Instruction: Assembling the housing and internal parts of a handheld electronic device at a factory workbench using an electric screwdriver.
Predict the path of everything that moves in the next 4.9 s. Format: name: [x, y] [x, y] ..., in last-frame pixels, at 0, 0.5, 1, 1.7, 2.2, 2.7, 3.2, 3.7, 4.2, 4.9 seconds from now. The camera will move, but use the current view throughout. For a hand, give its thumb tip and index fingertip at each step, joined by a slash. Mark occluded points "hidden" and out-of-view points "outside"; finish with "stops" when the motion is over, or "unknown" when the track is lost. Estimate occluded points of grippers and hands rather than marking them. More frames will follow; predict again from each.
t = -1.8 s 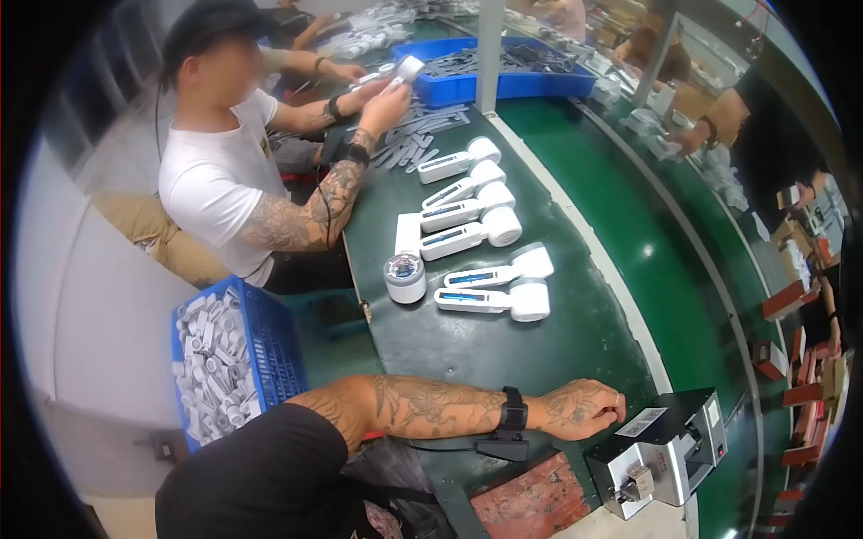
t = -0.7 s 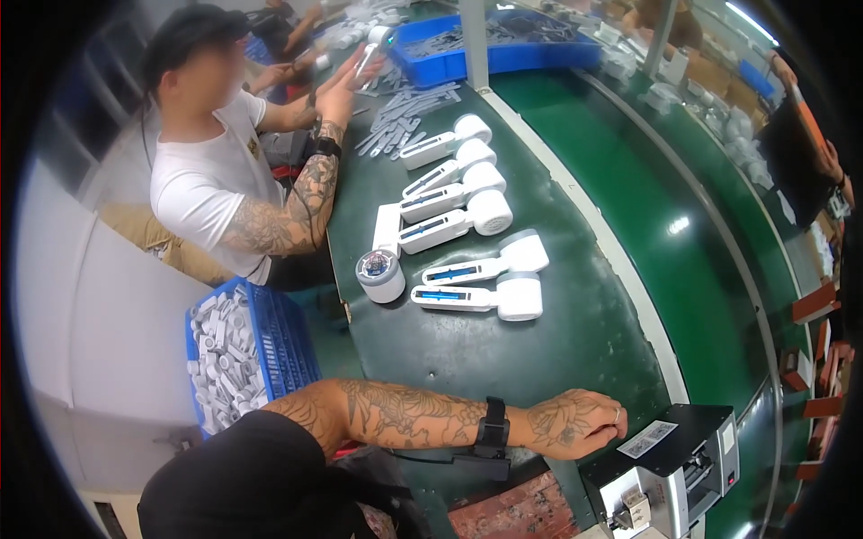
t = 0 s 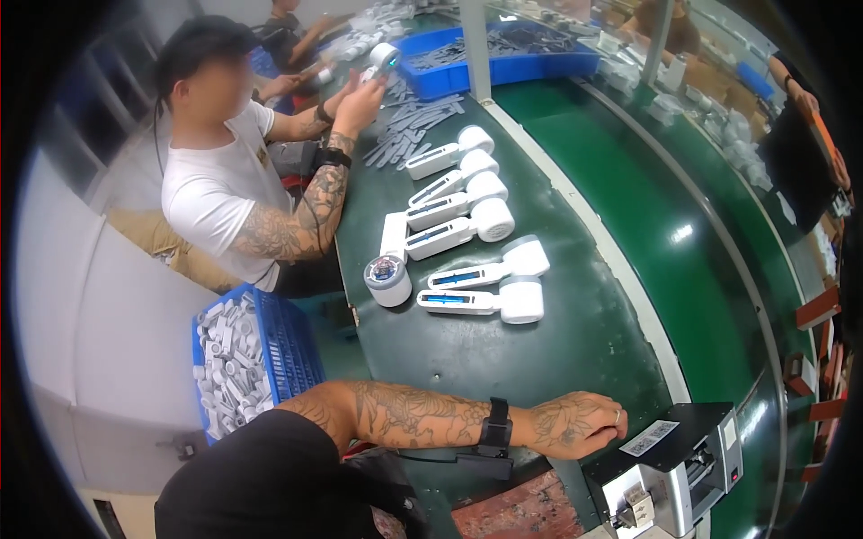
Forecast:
white handheld fan: hidden hidden hidden hidden outside outside outside outside [560, 537] [561, 535]
left hand: [612, 433]/[615, 436] [611, 436]/[615, 437] [613, 436]/[617, 439] [621, 440]/[622, 434] outside outside outside outside/[562, 538] outside/[575, 523] outside/[572, 518]
right hand: outside outside outside outside outside outside outside outside outside/[680, 518] outside

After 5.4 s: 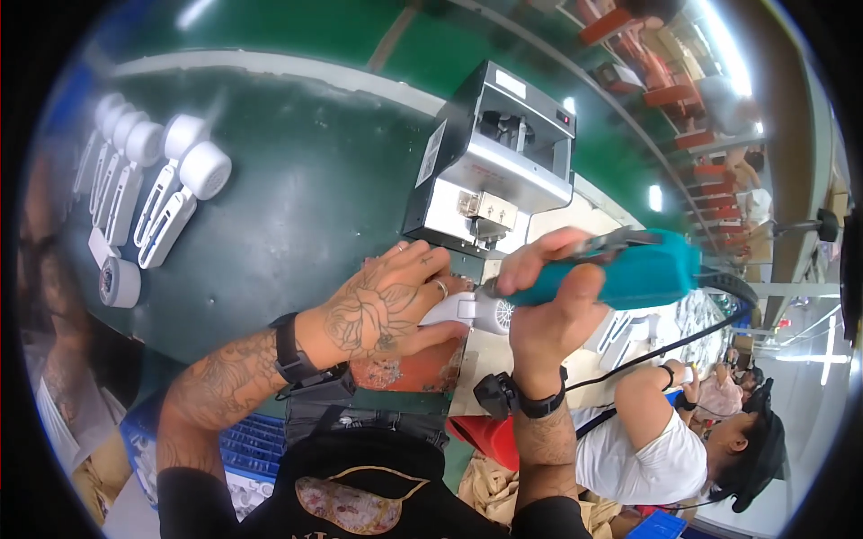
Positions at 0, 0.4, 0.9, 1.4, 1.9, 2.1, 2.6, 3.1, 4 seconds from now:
teal electric screwdriver: [604, 272] [606, 228] [608, 348] [593, 335] [621, 439] [607, 429] [619, 465] [619, 430] [615, 229]
white handheld fan: [465, 310] [468, 311] [466, 310] [465, 305] [248, 223] [216, 210] stops
white handheld fan: [616, 316] [616, 316] [616, 316] [616, 316] [616, 316] [616, 316] [613, 299] [569, 325] [464, 316]
left hand: [453, 327]/[454, 287] [451, 319]/[455, 289] [449, 322]/[455, 288] [454, 313]/[460, 283] [243, 258]/[238, 222] [251, 256]/[247, 204] [617, 322]/[608, 294] [555, 335]/[561, 311] [454, 337]/[458, 300]
right hand: [600, 279]/[545, 242] [596, 212]/[549, 195] [620, 369]/[563, 295] [582, 342]/[547, 306] [635, 466]/[607, 411] [596, 454]/[569, 396] [608, 487]/[588, 430] [606, 449]/[584, 392] [606, 204]/[557, 195]

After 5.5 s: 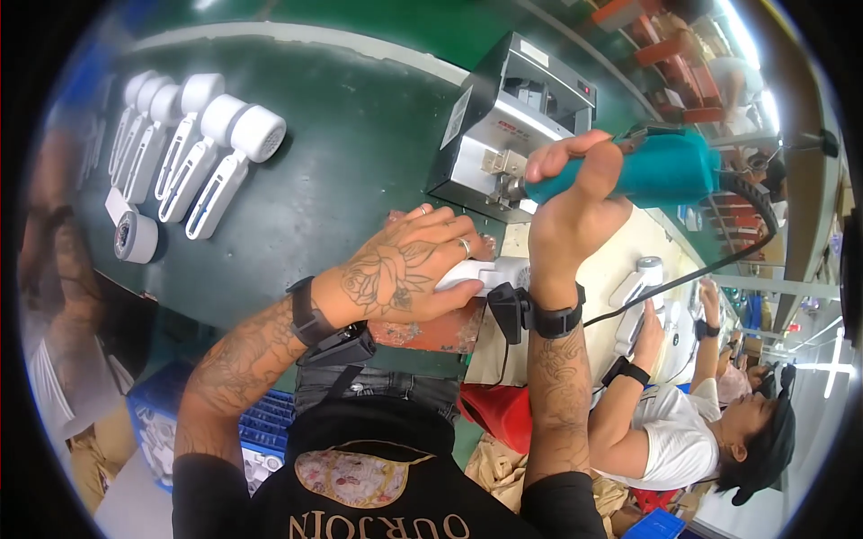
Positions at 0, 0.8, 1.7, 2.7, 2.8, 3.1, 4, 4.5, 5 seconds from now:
teal electric screwdriver: [627, 171] [621, 298] [626, 405] [624, 388] [625, 387] [650, 334] [618, 261] [607, 257] [619, 164]
white handheld fan: [479, 276] [488, 270] [256, 165] [248, 175] stops
white handheld fan: [636, 283] [636, 283] [636, 283] [567, 298] [554, 302] [488, 286] [478, 282] stops
left hand: [470, 291]/[475, 259] [469, 281]/[481, 254] [240, 202]/[252, 162] [542, 302]/[550, 280] [528, 307]/[536, 286] [464, 294]/[466, 274] [468, 300]/[477, 256] stops
right hand: [618, 144]/[572, 141] [604, 307]/[565, 264] [607, 421]/[585, 362] [602, 410]/[588, 345] [602, 406]/[587, 341] [661, 356]/[612, 274] [616, 266]/[568, 215] [584, 256]/[551, 241] [603, 142]/[567, 136]

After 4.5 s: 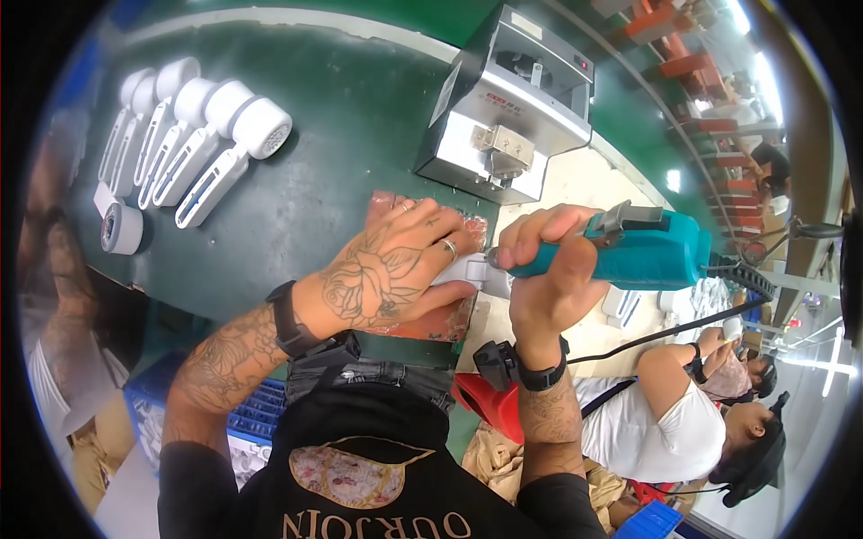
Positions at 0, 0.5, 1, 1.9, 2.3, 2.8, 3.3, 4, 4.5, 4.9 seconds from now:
teal electric screwdriver: [614, 249] [629, 147] [625, 305] [644, 402] [622, 377] [651, 419] [646, 419] [677, 322] [621, 145] [627, 238]
white handheld fan: [472, 272] [474, 271] [470, 269] [400, 247] [256, 181] [184, 123] stops
white handheld fan: [635, 277] [635, 277] [635, 277] [635, 277] [635, 277] [635, 277] [622, 267] [493, 274] [473, 260] [472, 261]
left hand: [461, 291]/[471, 242] [457, 285]/[471, 242] [455, 285]/[470, 242] [371, 272]/[393, 244] [291, 184]/[304, 133] [430, 135]/[434, 99] [622, 272]/[608, 247] [472, 287]/[476, 253] [463, 282]/[473, 233] [460, 280]/[471, 230]
right hand: [587, 248]/[551, 229] [611, 121]/[570, 115] [624, 320]/[574, 247] [675, 427]/[639, 371] [649, 405]/[607, 350] [640, 442]/[621, 387] [631, 433]/[613, 381] [688, 338]/[641, 260] [603, 115]/[558, 116] [615, 234]/[565, 186]

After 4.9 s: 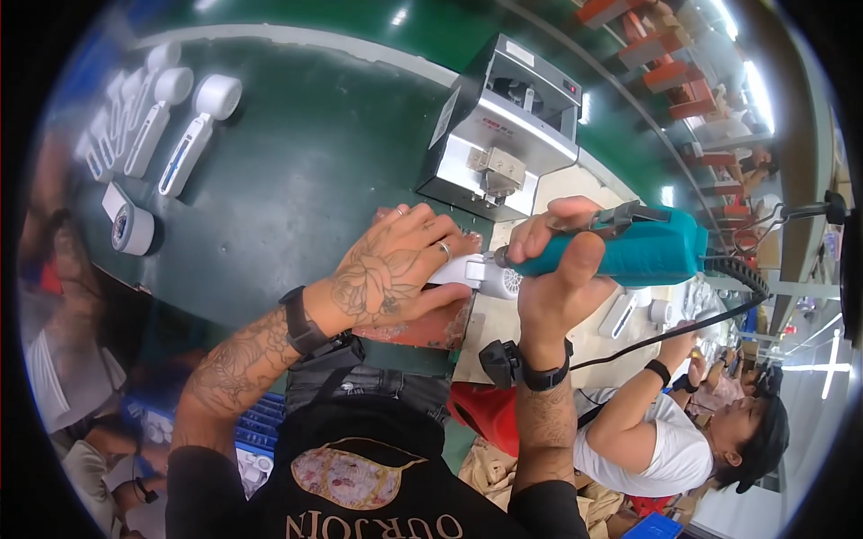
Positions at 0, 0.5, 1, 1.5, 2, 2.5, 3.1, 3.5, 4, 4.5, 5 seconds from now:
teal electric screwdriver: [611, 247] [592, 234] [612, 170] [619, 284] [598, 282] [629, 382] [632, 435] [628, 428] [636, 336] [612, 162] [614, 264]
white handheld fan: [471, 272] [469, 271] [474, 272] [472, 269] [467, 268] [433, 260] [279, 176] stops
white handheld fan: [631, 301] [631, 301] [631, 301] [631, 301] [631, 301] [631, 301] [631, 301] [614, 273] [498, 297] [468, 280] [466, 280]
left hand: [458, 293]/[468, 245] [460, 289]/[468, 246] [463, 285]/[471, 248] [457, 277]/[470, 244] [457, 278]/[469, 245] [397, 287]/[421, 254] [593, 316]/[589, 287] [612, 286]/[603, 264] [481, 301]/[482, 282] [455, 304]/[461, 258] [453, 301]/[460, 248]
right hand: [598, 242]/[555, 203] [567, 223]/[536, 219] [586, 145]/[558, 140] [606, 284]/[562, 241] [565, 278]/[539, 263] [656, 406]/[620, 353] [610, 452]/[602, 399] [615, 440]/[602, 390] [633, 340]/[604, 297] [597, 148]/[555, 130] [616, 267]/[562, 213]

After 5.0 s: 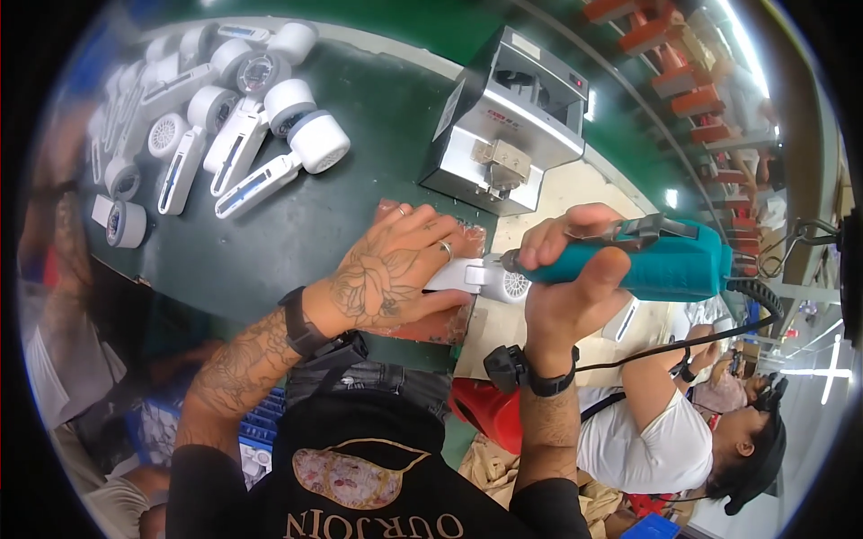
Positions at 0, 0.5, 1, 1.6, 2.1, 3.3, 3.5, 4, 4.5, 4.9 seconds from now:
teal electric screwdriver: [624, 261] [604, 250] [632, 172] [617, 295] [603, 293] [609, 346] [607, 353] [594, 349] [582, 342] hidden
white handheld fan: [472, 276] [471, 278] [474, 275] [473, 270] [475, 268] [127, 112] stops
left hand: [458, 297]/[467, 243] [460, 297]/[466, 251] [461, 295]/[471, 245] [456, 282]/[473, 247] [458, 286]/[475, 247] [123, 130]/[110, 101] [126, 137]/[105, 117] [125, 164]/[103, 164] [118, 195]/[103, 190] [136, 195]/[107, 185]
right hand: [627, 264]/[572, 209] [586, 246]/[548, 231] [613, 146]/[572, 135] [615, 295]/[570, 241] [579, 294]/[551, 268] [625, 359]/[580, 306] [621, 368]/[576, 312] [597, 369]/[561, 306] [599, 374]/[561, 306] [643, 330]/[614, 273]

